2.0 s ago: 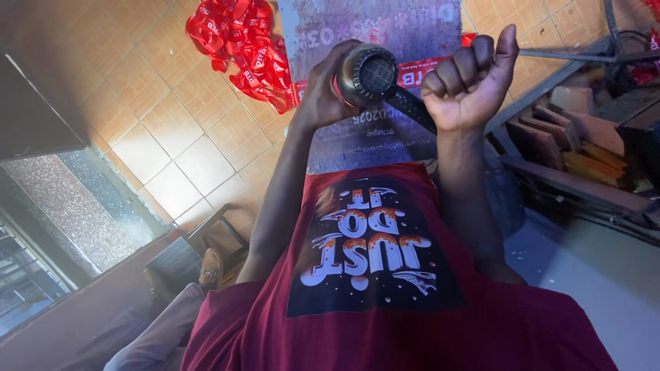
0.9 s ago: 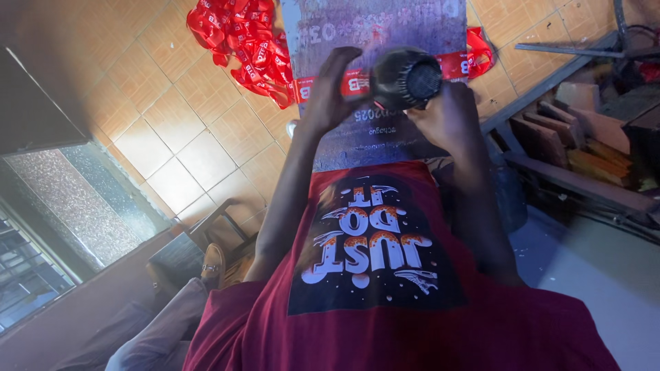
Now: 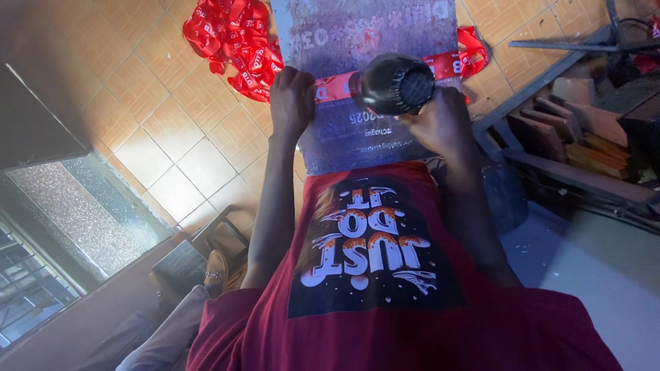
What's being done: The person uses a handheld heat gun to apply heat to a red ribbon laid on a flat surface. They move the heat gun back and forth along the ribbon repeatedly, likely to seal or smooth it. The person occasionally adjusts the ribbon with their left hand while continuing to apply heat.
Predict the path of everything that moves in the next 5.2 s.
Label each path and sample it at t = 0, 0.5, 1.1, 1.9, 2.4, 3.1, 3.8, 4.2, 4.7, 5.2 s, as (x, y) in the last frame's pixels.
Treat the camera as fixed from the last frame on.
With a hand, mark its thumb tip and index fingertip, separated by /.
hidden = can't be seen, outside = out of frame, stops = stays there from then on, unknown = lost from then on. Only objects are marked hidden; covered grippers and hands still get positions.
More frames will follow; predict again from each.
black heat gun: (397, 86) (405, 79) (441, 77) (442, 73) (378, 85) (388, 89) (414, 87) (390, 83) (404, 75) (433, 71)
long red printed ribbon: (326, 90) (325, 90) (359, 82) (319, 95) (342, 91) (340, 89) (344, 88) (342, 89) (345, 87) (366, 83)
left hand: (314, 86)/(312, 82) (308, 80)/(308, 84) (347, 75)/(347, 70) (298, 90)/(294, 90) (336, 86)/(329, 78) (342, 98)/(329, 78) (340, 99)/(327, 80) (339, 101)/(329, 79) (338, 98)/(330, 79) (361, 83)/(352, 69)
right hand: (394, 113)/(412, 105) (399, 107)/(416, 105) (432, 108)/(454, 113) (434, 101)/(456, 112) (384, 112)/(400, 104) (386, 115)/(410, 110) (411, 117)/(431, 107) (402, 108)/(414, 109) (412, 103)/(425, 105) (425, 102)/(449, 99)

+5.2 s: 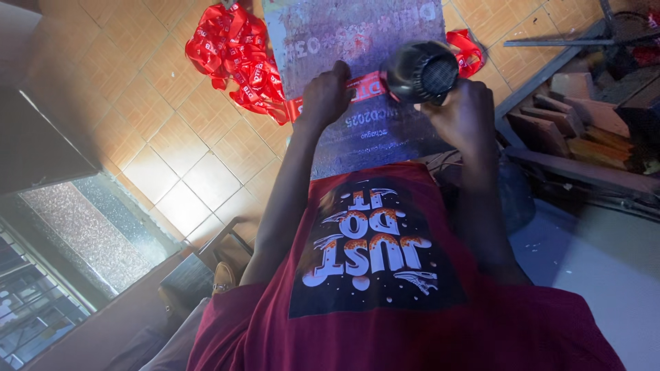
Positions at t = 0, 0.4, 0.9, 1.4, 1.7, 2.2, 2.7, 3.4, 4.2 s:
black heat gun: (422, 73) (427, 71) (388, 81) (395, 87) (396, 92) (410, 93) (398, 82) (399, 91) (385, 78)
long red printed ribbon: (358, 89) (334, 93) (340, 94) (342, 94) (341, 94) (342, 93) (340, 93) (348, 90) (336, 97)
left hand: (354, 90)/(345, 77) (317, 91)/(313, 90) (332, 95)/(324, 83) (339, 102)/(324, 83) (335, 105)/(323, 84) (339, 108)/(324, 82) (336, 109)/(323, 83) (343, 99)/(332, 85) (328, 102)/(321, 90)
right hand: (416, 104)/(440, 100) (423, 104)/(441, 101) (392, 106)/(409, 103) (393, 116)/(411, 106) (398, 117)/(411, 113) (408, 122)/(423, 112) (400, 112)/(416, 105) (397, 119)/(417, 109) (393, 104)/(405, 103)

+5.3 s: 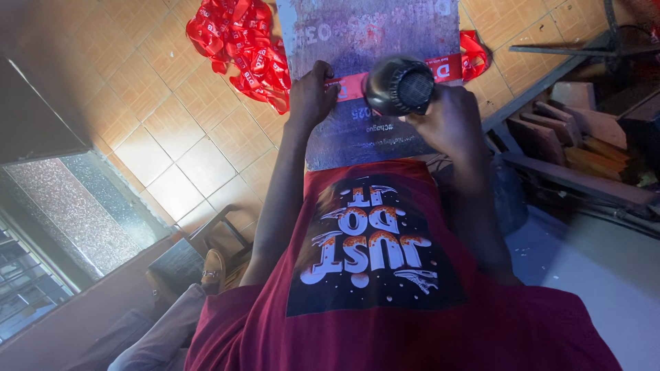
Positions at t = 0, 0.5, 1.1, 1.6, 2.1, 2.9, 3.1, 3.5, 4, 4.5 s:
black heat gun: (399, 87) (415, 81) (432, 72) (403, 83) (424, 70) (435, 66) (421, 78) (399, 85) (429, 90) (422, 83)
long red printed ribbon: (346, 88) (347, 87) (349, 89) (358, 87) (332, 92) (345, 89) stops
left hand: (334, 88)/(327, 77) (335, 88)/(327, 78) (336, 90)/(328, 80) (350, 81)/(350, 73) (322, 95)/(316, 82) (332, 84)/(327, 76) (332, 85)/(326, 75) (330, 88)/(325, 77) (333, 86)/(326, 75) (334, 83)/(327, 77)
right hand: (401, 117)/(420, 110) (410, 113)/(429, 105) (425, 105)/(449, 101) (403, 111)/(421, 103) (421, 100)/(445, 107) (435, 96)/(451, 89) (416, 110)/(436, 103) (394, 117)/(411, 112) (410, 123)/(429, 121) (415, 117)/(440, 102)

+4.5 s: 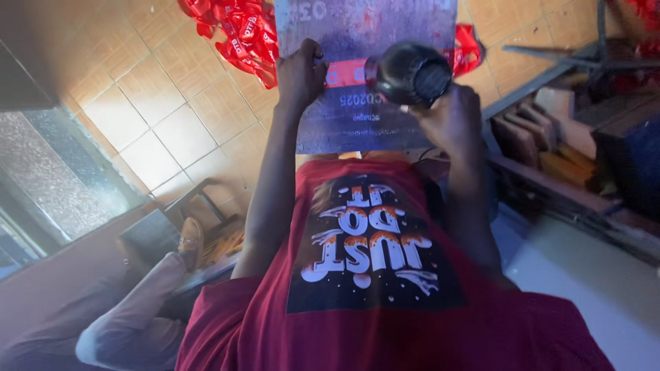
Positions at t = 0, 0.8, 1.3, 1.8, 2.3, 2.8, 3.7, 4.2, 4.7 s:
black heat gun: (412, 74) (393, 83) (397, 62) (391, 69) (394, 61) (374, 69) (366, 62) (427, 59) (396, 62)
long red printed ribbon: (336, 74) (320, 67) (344, 64) (327, 63) (326, 62) (325, 62) (321, 62) (329, 62) (343, 60)
left hand: (324, 63)/(317, 56) (300, 64)/(301, 56) (335, 60)/(331, 54) (313, 65)/(308, 54) (321, 71)/(309, 51) (319, 71)/(309, 51) (318, 69)/(309, 50) (320, 68)/(309, 50) (335, 59)/(326, 47)
right hand: (402, 109)/(428, 95) (385, 114)/(403, 103) (391, 94)/(408, 95) (392, 98)/(409, 98) (393, 91)/(408, 91) (369, 101)/(391, 95) (367, 90)/(384, 90) (405, 93)/(423, 83) (384, 93)/(414, 85)

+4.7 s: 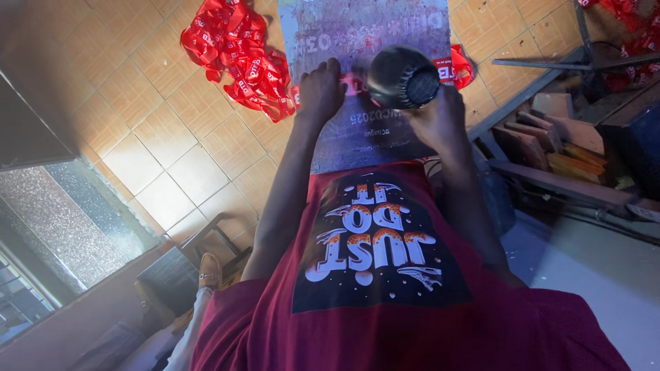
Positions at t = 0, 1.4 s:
left hand: (343, 83)/(334, 74) (337, 95)/(326, 82)

